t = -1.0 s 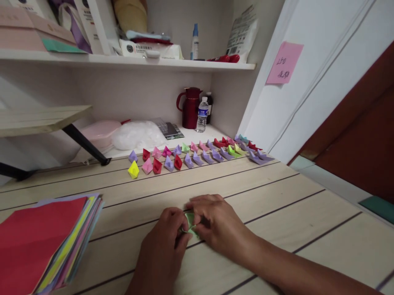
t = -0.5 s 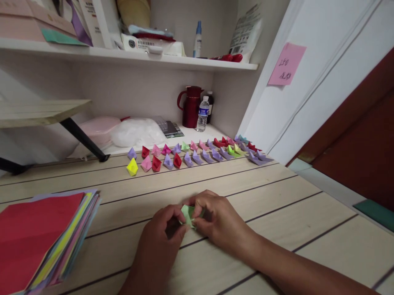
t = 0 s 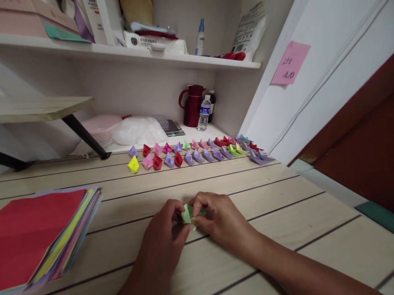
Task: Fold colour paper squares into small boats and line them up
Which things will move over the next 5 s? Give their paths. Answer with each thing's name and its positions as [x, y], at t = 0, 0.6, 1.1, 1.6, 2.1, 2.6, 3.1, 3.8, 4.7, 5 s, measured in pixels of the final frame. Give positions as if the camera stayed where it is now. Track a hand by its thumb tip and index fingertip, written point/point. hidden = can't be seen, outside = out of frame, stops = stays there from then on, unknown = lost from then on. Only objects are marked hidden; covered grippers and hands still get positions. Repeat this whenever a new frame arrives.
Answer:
light green paper boat: [188, 216] [195, 222] [194, 223] [192, 226] [192, 225] [191, 223] [191, 225] [193, 225] [190, 220] [190, 216]
left hand: [186, 226]/[185, 216] [184, 226]/[188, 224] [182, 228]/[180, 212] [178, 228]/[187, 223] [173, 219]/[187, 220] [174, 221]/[186, 220] [174, 223]/[185, 221] [174, 226]/[181, 221] [175, 223]/[183, 209] [186, 232]/[188, 213]
right hand: [198, 221]/[195, 220] [198, 223]/[189, 219] [197, 222]/[196, 225] [196, 222]/[193, 222] [196, 223]/[187, 217] [195, 222]/[192, 222] [193, 226]/[191, 221] [195, 224]/[185, 222] [193, 217]/[189, 224] [194, 213]/[189, 218]

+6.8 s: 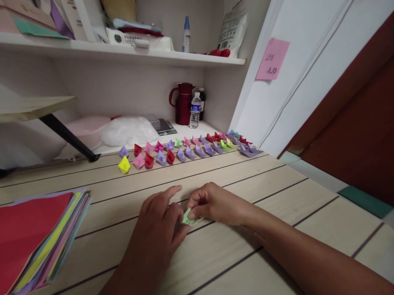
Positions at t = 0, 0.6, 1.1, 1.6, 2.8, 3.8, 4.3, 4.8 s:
light green paper boat: [189, 218] [189, 220] [183, 213] [177, 213] [171, 217] [170, 212] [172, 209] [177, 204]
left hand: [179, 221]/[181, 221] [179, 222]/[186, 224] [174, 213]/[176, 217] [176, 218]/[175, 200] [171, 215]/[180, 203] [161, 201]/[157, 195] [180, 216]/[178, 199] [179, 207]/[178, 201]
right hand: [190, 219]/[190, 220] [191, 219]/[189, 224] [184, 210]/[190, 223] [186, 211]/[184, 215] [177, 217]/[177, 221] [180, 208]/[178, 215] [181, 209]/[179, 214] [181, 210]/[177, 186]

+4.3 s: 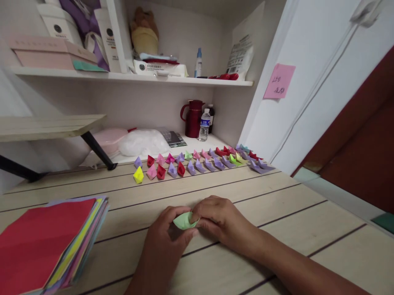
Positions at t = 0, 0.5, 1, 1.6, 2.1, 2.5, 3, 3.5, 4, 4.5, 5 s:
light green paper boat: [185, 221] [190, 217] [196, 219] [195, 223] [180, 207] [207, 241] [200, 223] [193, 224] [185, 219] [189, 219] [190, 215]
left hand: [192, 230]/[190, 212] [192, 220]/[191, 214] [197, 217]/[196, 221] [194, 223]/[194, 229] [181, 212]/[186, 210] [210, 241]/[213, 245] [196, 230]/[190, 223] [200, 226]/[201, 244] [192, 222]/[185, 212] [186, 214]/[183, 203] [191, 216]/[181, 201]
right hand: [194, 222]/[192, 227] [194, 223]/[190, 199] [193, 205]/[201, 221] [194, 211]/[200, 220] [204, 200]/[189, 193] [205, 243]/[203, 246] [193, 220]/[199, 226] [194, 213]/[193, 220] [195, 221]/[193, 221] [196, 224]/[188, 208] [194, 228]/[200, 222]

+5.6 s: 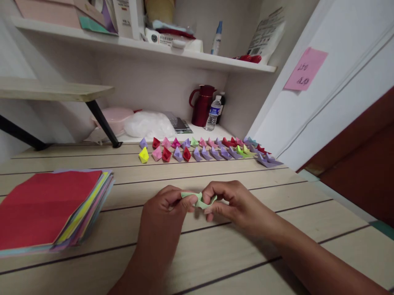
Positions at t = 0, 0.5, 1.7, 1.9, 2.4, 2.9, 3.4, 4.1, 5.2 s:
light green paper boat: [199, 201] [188, 200] [190, 202] [193, 207] [190, 205] [191, 195] [189, 199] [191, 193] [193, 196]
left hand: [197, 196]/[194, 210] [189, 194]/[185, 211] [189, 195]/[190, 204] [191, 200]/[191, 211] [192, 202]/[187, 211] [189, 193]/[188, 203] [182, 184]/[183, 192] [187, 184]/[184, 185] [186, 205]/[199, 203]
right hand: [203, 208]/[205, 208] [194, 204]/[194, 206] [196, 211]/[200, 209] [199, 216]/[204, 216] [200, 213]/[202, 214] [195, 203]/[198, 195] [198, 192]/[200, 203] [211, 195]/[204, 202] [208, 192]/[206, 203]

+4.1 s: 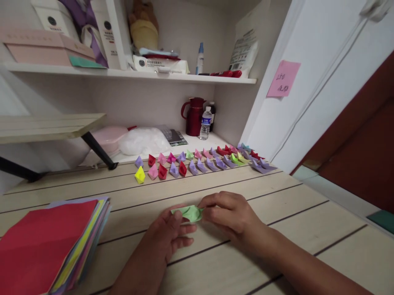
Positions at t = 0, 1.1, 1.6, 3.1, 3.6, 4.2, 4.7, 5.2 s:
light green paper boat: [188, 215] [191, 218] [197, 224] [199, 238] [198, 241] [179, 257] [187, 256] [189, 245]
left hand: [183, 208]/[182, 205] [184, 228]/[197, 224] [198, 229]/[199, 227] [197, 239]/[205, 244] [187, 232]/[185, 216] [173, 268]/[170, 266] [177, 286]/[180, 263] [175, 262]/[182, 254]
right hand: [207, 216]/[202, 224] [204, 214]/[203, 227] [203, 232]/[208, 227] [203, 243]/[205, 240] [211, 246]/[207, 245] [201, 285]/[186, 242] [190, 265]/[191, 265] [194, 246]/[192, 249]

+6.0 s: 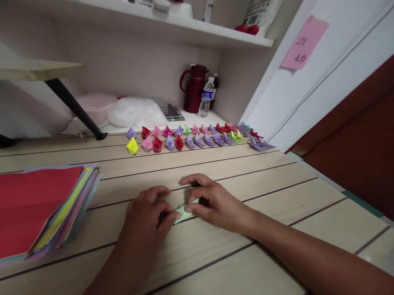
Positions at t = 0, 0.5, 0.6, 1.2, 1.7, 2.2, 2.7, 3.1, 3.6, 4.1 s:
light green paper boat: [184, 213] [183, 211] [182, 212] [185, 211] [184, 209] [187, 208] [181, 210] [175, 212] [176, 180] [193, 171]
left hand: [173, 212]/[173, 221] [174, 208]/[173, 217] [174, 209]/[174, 218] [176, 210]/[173, 218] [168, 205]/[166, 199] [174, 230]/[184, 206] [175, 240]/[186, 210] [168, 238]/[179, 207] [152, 205]/[148, 178] [190, 193]/[181, 173]
right hand: [187, 211]/[191, 213] [186, 206]/[189, 207] [187, 205]/[191, 207] [189, 206]/[191, 203] [191, 201]/[189, 187] [196, 197]/[188, 186] [192, 270]/[178, 219] [193, 233]/[180, 221] [178, 178]/[175, 184] [197, 172]/[197, 173]

